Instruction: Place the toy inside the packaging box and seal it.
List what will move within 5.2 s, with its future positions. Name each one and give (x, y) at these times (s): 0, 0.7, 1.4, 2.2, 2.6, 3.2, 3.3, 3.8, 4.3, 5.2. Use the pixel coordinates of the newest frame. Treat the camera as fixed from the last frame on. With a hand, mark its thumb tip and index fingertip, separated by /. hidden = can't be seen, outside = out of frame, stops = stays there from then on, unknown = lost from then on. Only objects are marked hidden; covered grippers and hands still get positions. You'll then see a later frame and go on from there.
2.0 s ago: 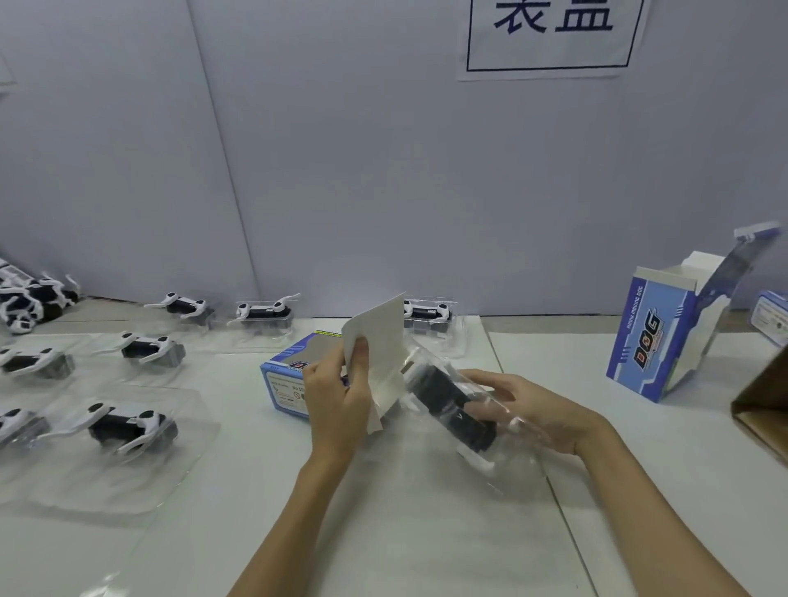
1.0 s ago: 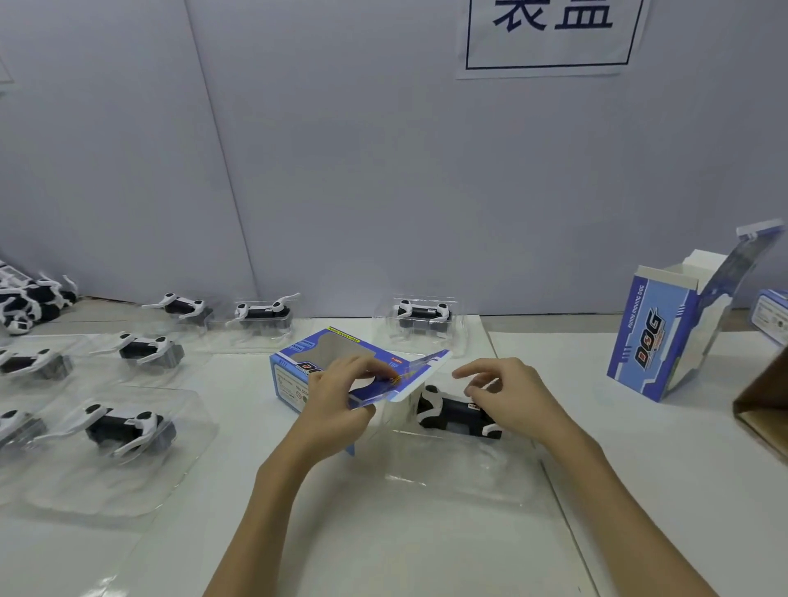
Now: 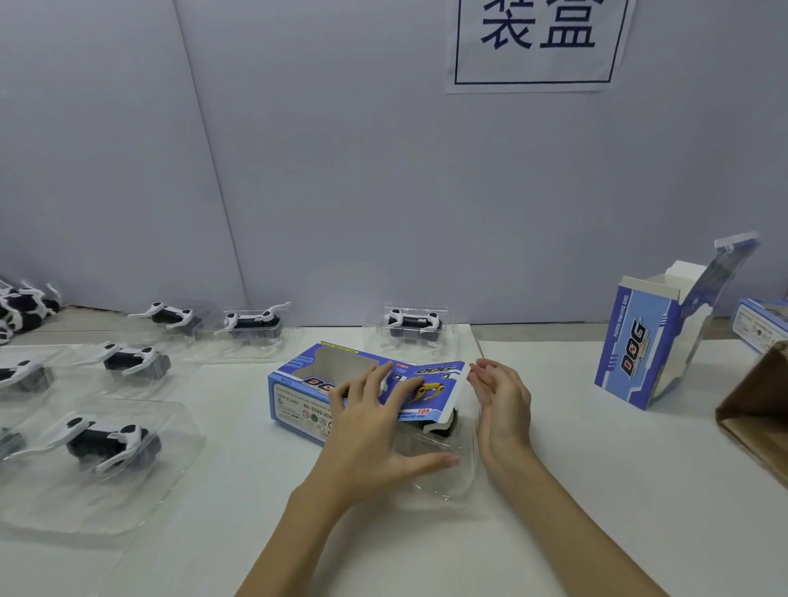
blue DOG toy box: (342, 394) (343, 389) (390, 395) (415, 415) (415, 422) stops
robot dog toy in clear tray: (437, 426) (347, 375) (423, 379) (414, 341) (416, 354) (418, 358) (419, 359) (418, 360) (418, 365) hidden
left hand: (454, 459)/(427, 379) (394, 417)/(407, 384) (463, 456)/(401, 331) (390, 360)/(375, 321) (389, 354)/(387, 354) (400, 352)/(350, 298) (398, 355)/(359, 307) (400, 350)/(394, 366) (394, 355)/(374, 331) (373, 347)/(383, 333)
right hand: (487, 377)/(477, 366) (434, 407)/(419, 385) (456, 354)/(448, 364) (459, 342)/(448, 322) (456, 344)/(448, 351) (464, 347)/(472, 304) (466, 349)/(482, 307) (466, 342)/(445, 347) (484, 338)/(460, 330) (457, 345)/(446, 333)

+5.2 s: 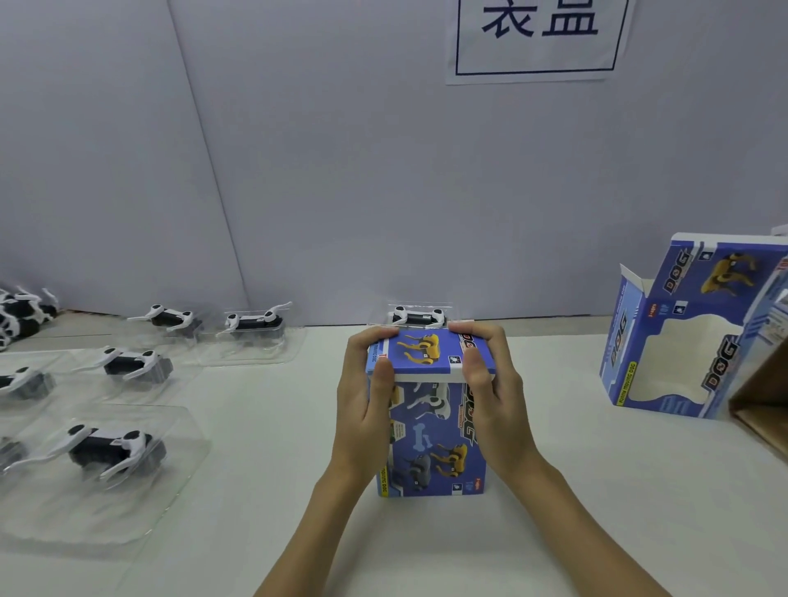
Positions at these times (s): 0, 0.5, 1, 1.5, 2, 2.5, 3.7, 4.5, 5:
blue DOG toy box: (431, 421) (427, 384) (385, 379) (390, 381) (391, 381) (390, 379) (378, 369) stops
left hand: (384, 345)/(392, 331) (414, 363)/(372, 317) (435, 420)/(389, 316) (455, 422)/(406, 322) (455, 422)/(407, 326) (456, 424)/(434, 342) (432, 394)/(393, 323) (418, 389)/(389, 328) (421, 386)/(387, 319)
right hand: (470, 341)/(456, 329) (463, 340)/(484, 335) (439, 360)/(449, 363) (443, 360)/(445, 310) (442, 363)/(447, 312) (444, 366)/(445, 314) (433, 372)/(428, 328) (418, 385)/(420, 331) (420, 382)/(430, 330)

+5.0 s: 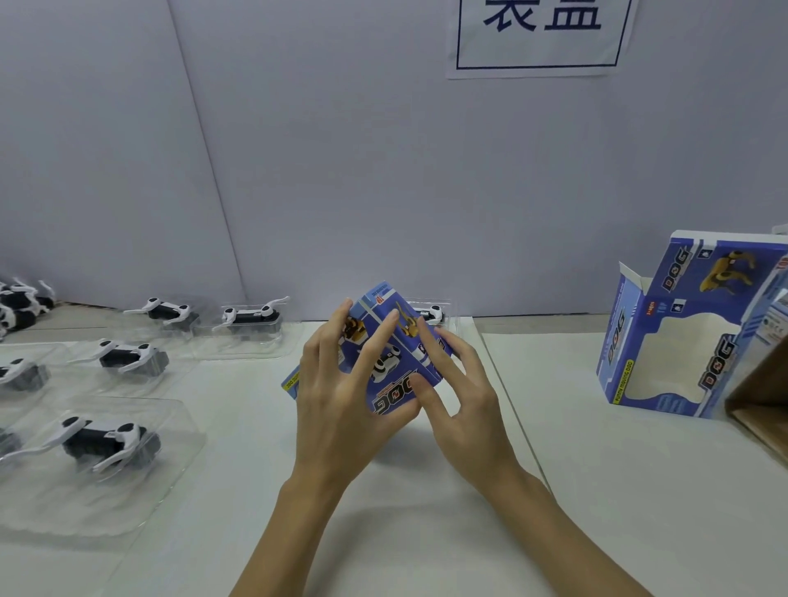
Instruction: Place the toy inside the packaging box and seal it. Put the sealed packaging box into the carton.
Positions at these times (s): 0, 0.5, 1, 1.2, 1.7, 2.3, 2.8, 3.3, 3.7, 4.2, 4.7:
blue DOG toy box: (371, 363) (371, 364) (372, 362) (376, 360) (403, 378) (392, 376) (407, 358) (484, 266) outside hidden hidden
robot dog toy in clear tray: hidden hidden hidden hidden hidden (394, 376) (410, 353) (487, 264) hidden hidden hidden
blue DOG toy box: (682, 334) (682, 334) (682, 334) (682, 334) (682, 334) (682, 334) (682, 334) (682, 334) (682, 334) (686, 322) (565, 304)
left hand: (417, 382)/(383, 314) (415, 385)/(384, 320) (415, 385)/(390, 326) (419, 387)/(390, 322) (404, 383)/(355, 337) (356, 352)/(341, 348) (381, 362)/(373, 351) (320, 345)/(350, 349) (342, 354)/(376, 371) (351, 358)/(386, 380) (382, 363)/(399, 376)
right hand: (415, 378)/(426, 326) (415, 378)/(416, 327) (413, 377)/(412, 330) (411, 373)/(412, 326) (466, 342)/(478, 319) (446, 354)/(447, 328) (460, 345)/(488, 309) (550, 289)/(535, 310) (778, 301)/outside (599, 360)/(734, 346) (551, 329)/(589, 315)

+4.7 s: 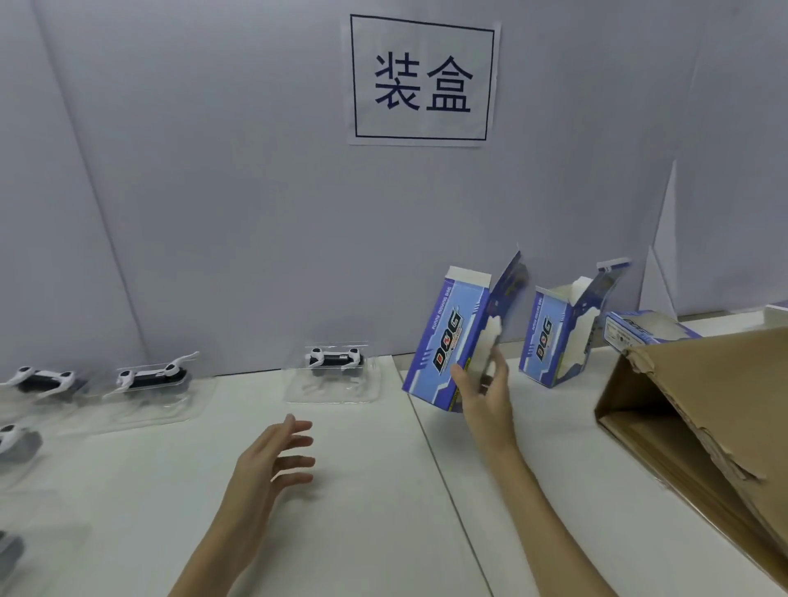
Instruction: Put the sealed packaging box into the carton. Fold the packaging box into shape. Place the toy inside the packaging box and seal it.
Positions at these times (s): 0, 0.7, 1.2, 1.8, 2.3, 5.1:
blue DOG toy box: (462, 341) (343, 454) (338, 488) (336, 498) (334, 526) (279, 434)
robot dog toy in clear tray: (6, 550) (6, 550) (6, 550) (6, 550) (6, 550) (158, 350)
left hand: (293, 416)/(313, 426) (310, 414)/(291, 389) (319, 448)/(316, 419) (301, 437)/(284, 400) (299, 432)/(303, 443) (313, 462)/(297, 430)
right hand: (451, 365)/(482, 348) (368, 396)/(380, 355) (359, 402)/(359, 403) (356, 405)/(360, 410) (348, 419)/(345, 435) (239, 353)/(265, 311)

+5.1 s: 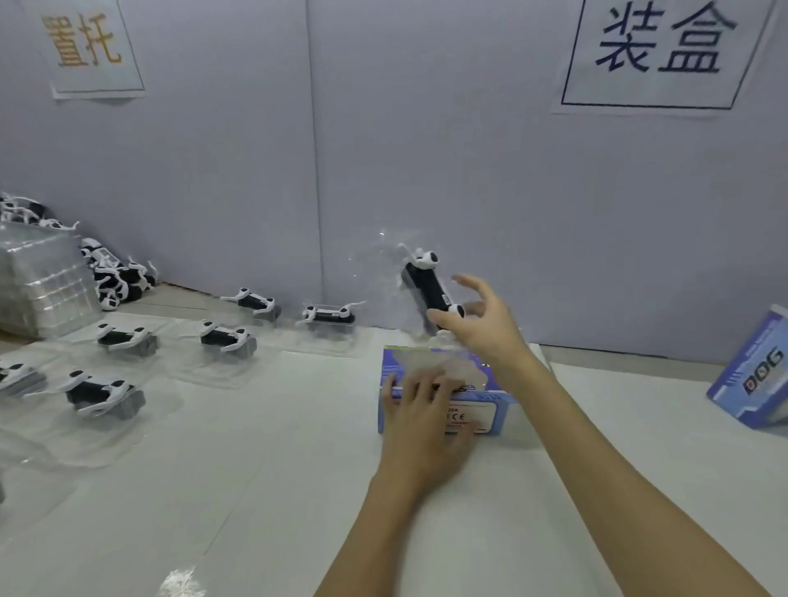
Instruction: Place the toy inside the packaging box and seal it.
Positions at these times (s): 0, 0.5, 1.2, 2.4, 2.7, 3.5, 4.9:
blue DOG toy box: (443, 391) (387, 389) (368, 383) (406, 386) (412, 387) stops
robot dog toy in clear tray: (428, 289) (520, 371) (520, 377) (510, 423) (509, 429) (512, 428) (520, 430)
left hand: (471, 426)/(458, 393) (457, 412)/(439, 391) (416, 366)/(419, 365) (453, 397)/(460, 398) (470, 414)/(473, 398) (460, 442)/(472, 384) (485, 457)/(476, 383)
right hand: (429, 309)/(451, 275) (515, 388)/(530, 361) (531, 394)/(510, 374) (511, 429)/(507, 387) (509, 409)/(514, 388) (520, 410)/(524, 388) (545, 399)/(533, 387)

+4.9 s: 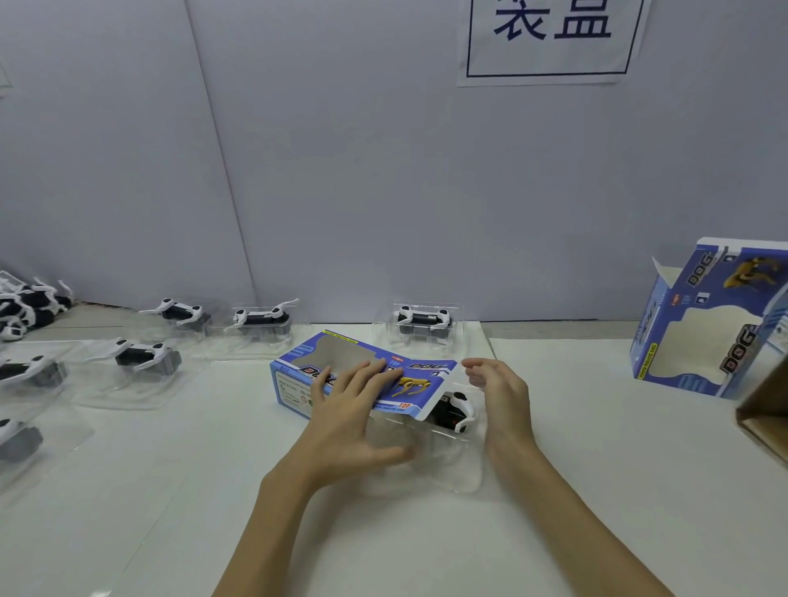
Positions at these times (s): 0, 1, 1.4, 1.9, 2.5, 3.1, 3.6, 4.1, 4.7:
blue DOG toy box: (341, 382) (347, 371) (366, 368) (420, 362) (417, 410) (416, 413) (418, 408) (414, 408) (438, 358)
robot dog toy in clear tray: (443, 412) (343, 355) (382, 387) (418, 356) (409, 340) (413, 347) hidden hidden hidden
left hand: (413, 444)/(404, 369) (370, 401)/(401, 360) (356, 380)/(377, 351) (427, 388)/(355, 305) (396, 352)/(381, 315) (381, 338)/(381, 356) (380, 343)/(381, 335) (374, 342)/(385, 334) (454, 394)/(395, 320)
right hand: (475, 376)/(462, 366) (458, 369)/(435, 356) (412, 391)/(414, 373) (484, 330)/(475, 339) (440, 343)/(445, 302) (455, 338)/(457, 298) (482, 334)/(452, 327) (445, 347)/(448, 328) (488, 331)/(495, 330)

